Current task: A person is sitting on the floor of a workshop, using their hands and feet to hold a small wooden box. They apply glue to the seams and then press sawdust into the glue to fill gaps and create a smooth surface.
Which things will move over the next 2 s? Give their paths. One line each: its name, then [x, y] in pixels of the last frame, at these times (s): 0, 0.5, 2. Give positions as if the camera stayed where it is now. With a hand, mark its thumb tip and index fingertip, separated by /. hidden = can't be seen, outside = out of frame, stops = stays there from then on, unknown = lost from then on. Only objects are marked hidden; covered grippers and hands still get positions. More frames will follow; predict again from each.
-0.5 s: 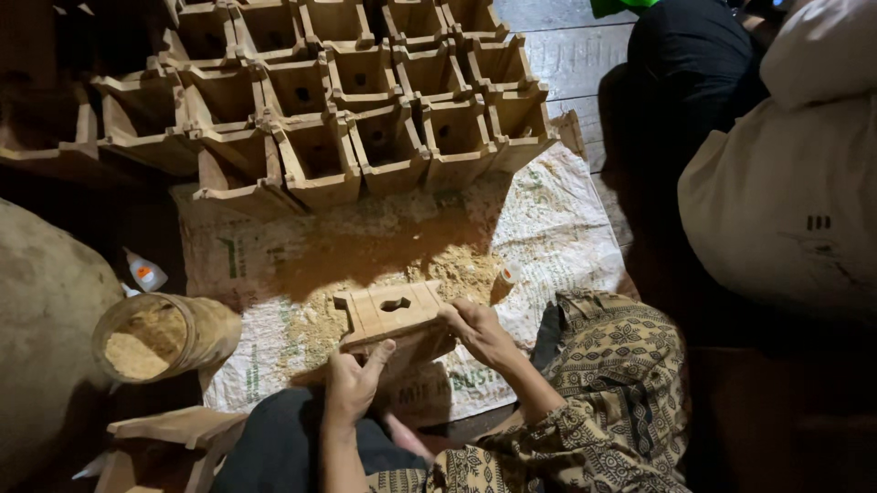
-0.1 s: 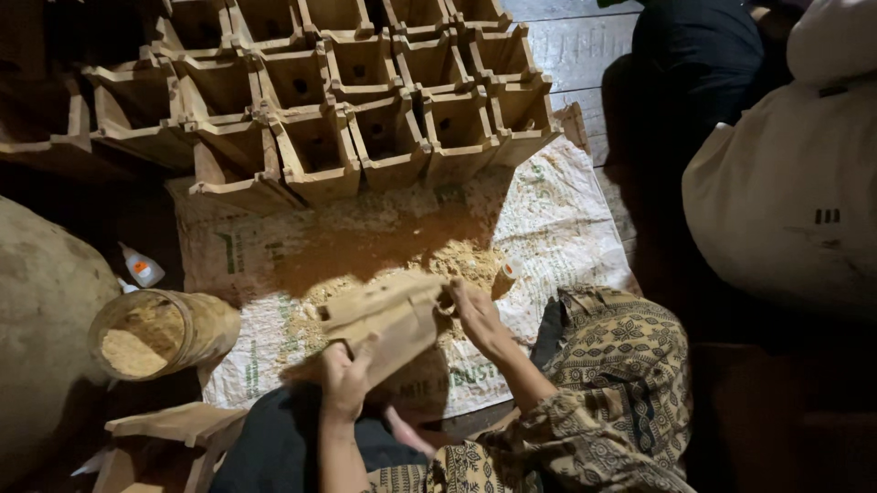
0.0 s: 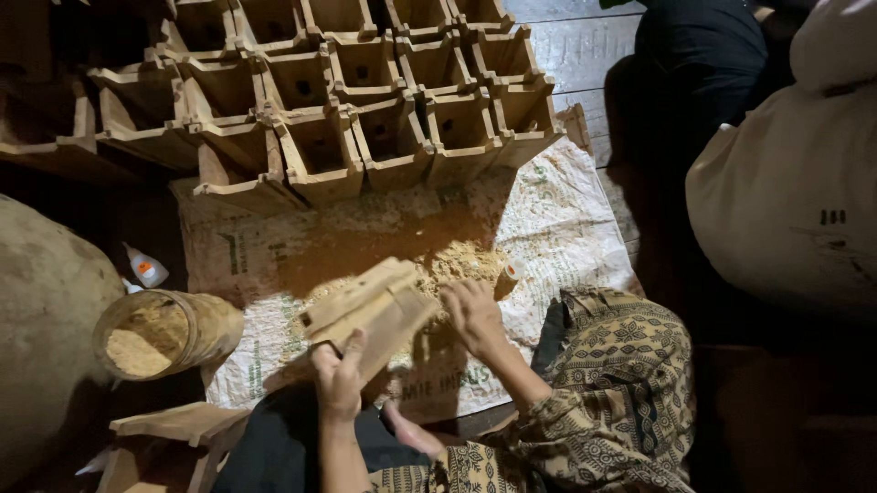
small wooden box: [363, 322] [345, 315] [386, 320]
left hand: [360, 329]/[367, 342] [341, 312]/[340, 324] [378, 346]/[369, 342]
right hand: [448, 303]/[443, 287] [448, 315]/[454, 289] [438, 324]/[439, 301]

